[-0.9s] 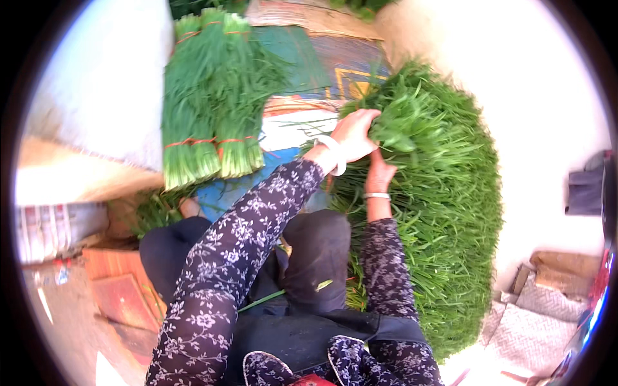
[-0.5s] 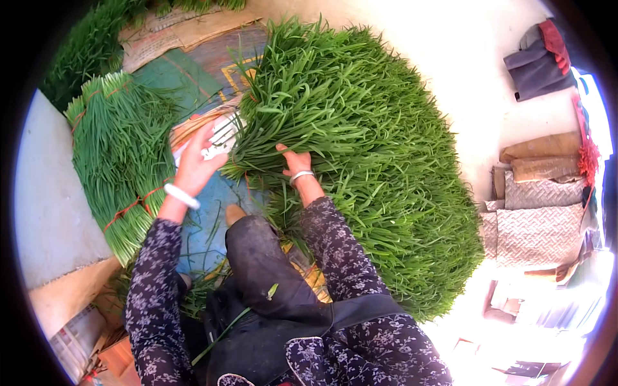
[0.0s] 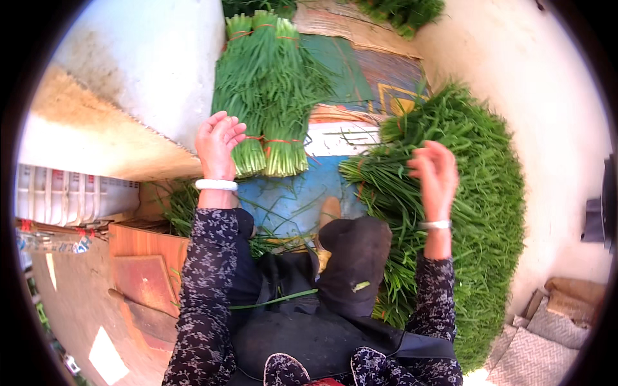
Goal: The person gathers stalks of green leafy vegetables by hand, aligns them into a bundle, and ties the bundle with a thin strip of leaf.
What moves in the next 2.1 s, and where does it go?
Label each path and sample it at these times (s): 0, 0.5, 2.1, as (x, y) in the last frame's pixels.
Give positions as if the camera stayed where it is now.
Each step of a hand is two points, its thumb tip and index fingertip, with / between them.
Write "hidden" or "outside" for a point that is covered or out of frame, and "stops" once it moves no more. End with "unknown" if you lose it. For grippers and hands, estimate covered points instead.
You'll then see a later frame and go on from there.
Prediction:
tied bundle of green chives: (287, 114) (287, 114) (278, 167)
left hand: (229, 117)/(229, 112) (217, 113)/(220, 107) (274, 249)/(264, 221)
right hand: (417, 160)/(427, 147) (283, 154)/(300, 148) (281, 253)/(315, 202)

